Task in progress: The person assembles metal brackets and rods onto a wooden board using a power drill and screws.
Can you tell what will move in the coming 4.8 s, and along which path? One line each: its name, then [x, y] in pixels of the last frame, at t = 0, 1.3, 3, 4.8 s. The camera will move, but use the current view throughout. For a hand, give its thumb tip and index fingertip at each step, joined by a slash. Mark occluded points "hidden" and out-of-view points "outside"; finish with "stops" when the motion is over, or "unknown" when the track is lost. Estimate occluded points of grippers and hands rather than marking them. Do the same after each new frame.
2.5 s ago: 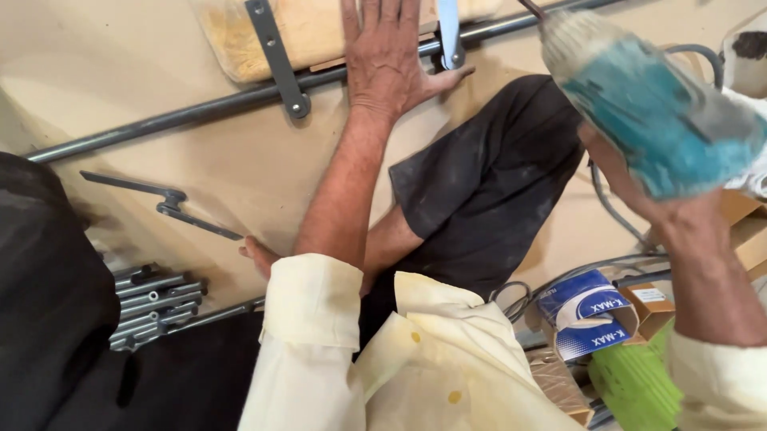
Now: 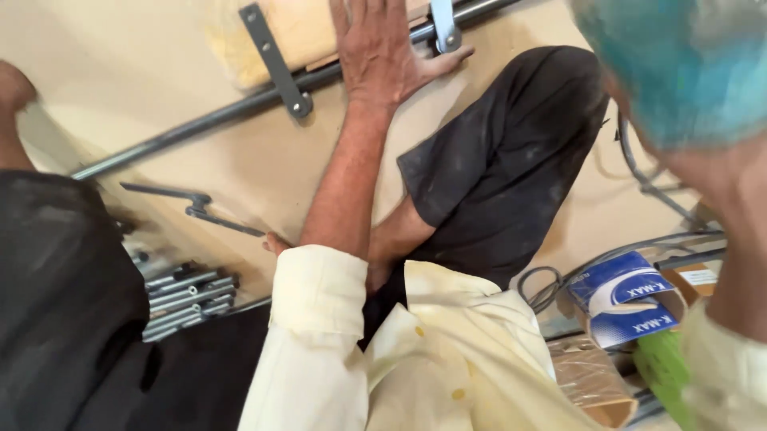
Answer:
teal and silver corded power drill: [677, 66] [573, 220] stops
right hand: [588, 94]/[616, 68] outside unknown

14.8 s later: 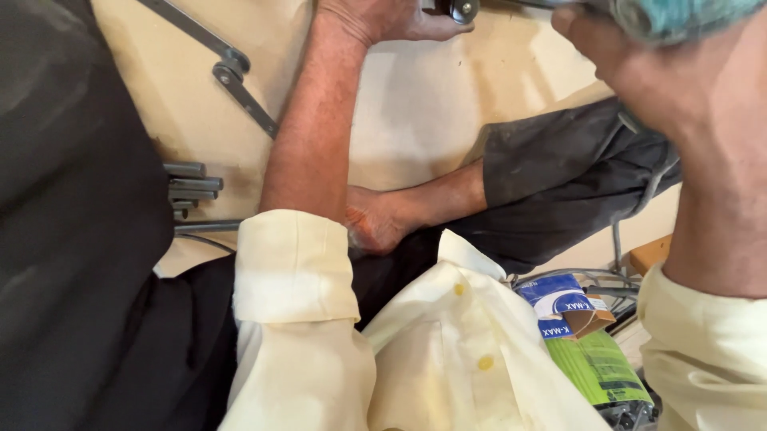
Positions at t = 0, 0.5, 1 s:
teal and silver corded power drill: [677, 17] [485, 110] [496, 99]
right hand: [563, 13]/[596, 15] [490, 155]/[531, 96] [492, 160]/[554, 87]

